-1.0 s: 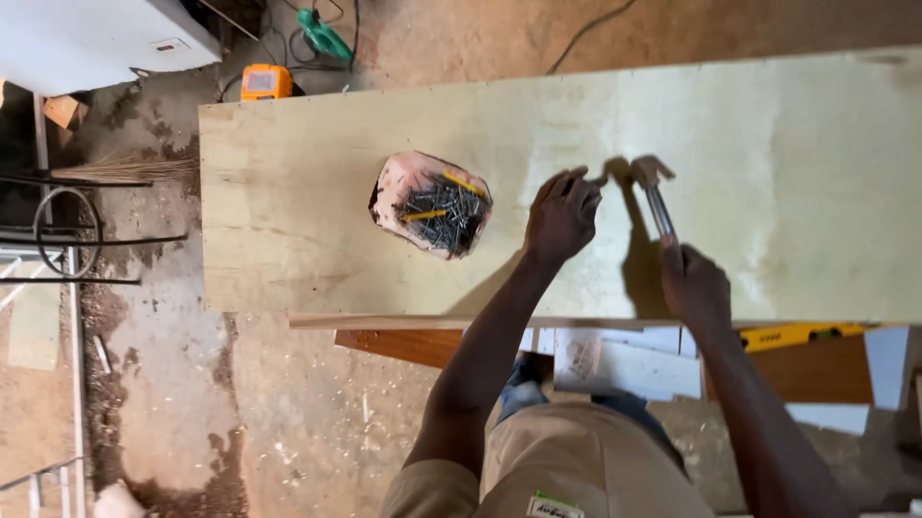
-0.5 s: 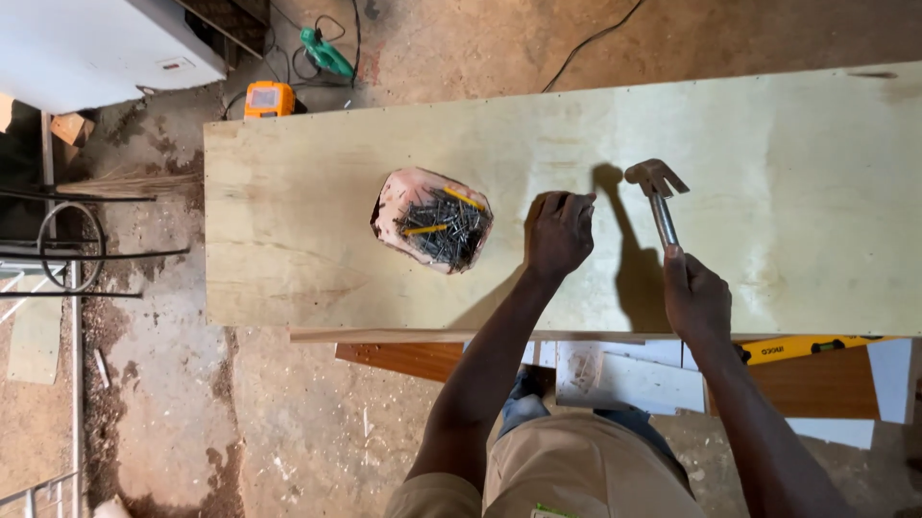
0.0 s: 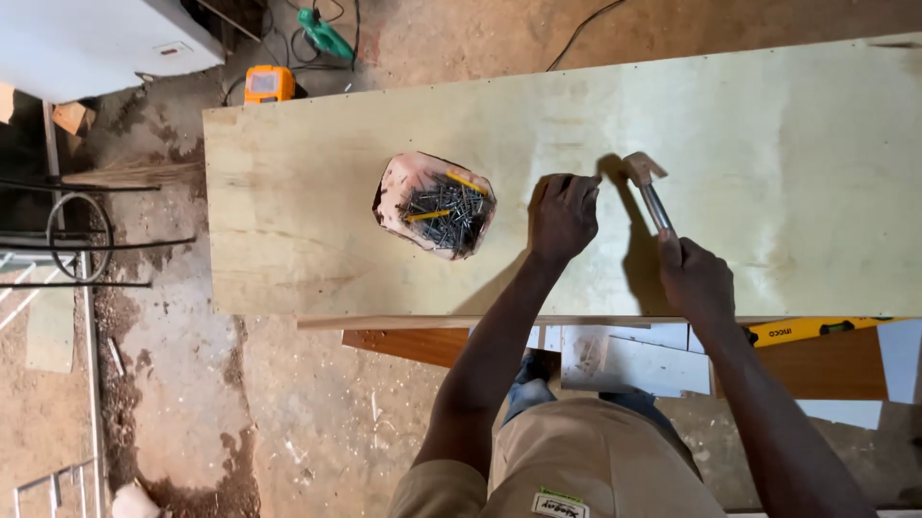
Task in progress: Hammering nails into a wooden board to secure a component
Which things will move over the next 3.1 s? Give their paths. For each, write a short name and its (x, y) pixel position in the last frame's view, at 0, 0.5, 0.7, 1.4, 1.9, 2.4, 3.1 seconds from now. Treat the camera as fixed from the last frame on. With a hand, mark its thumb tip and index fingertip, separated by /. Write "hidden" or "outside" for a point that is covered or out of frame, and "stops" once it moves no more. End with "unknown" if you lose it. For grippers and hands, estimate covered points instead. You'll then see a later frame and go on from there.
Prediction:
claw hammer with metal shaft: (657, 210) (681, 236) (685, 240) (688, 207) (672, 219) (658, 219) (700, 253)
left hand: (596, 191)/(592, 192) (623, 177)/(620, 177) (627, 177)/(626, 177) (620, 183)/(622, 180) (619, 183)/(621, 178) (601, 182)/(615, 166) (602, 188)/(615, 167)
right hand: (662, 233)/(665, 274) (690, 265)/(670, 304) (697, 268)/(677, 310) (691, 238)/(673, 283) (682, 242)/(674, 285) (673, 237)/(669, 267) (703, 291)/(692, 313)

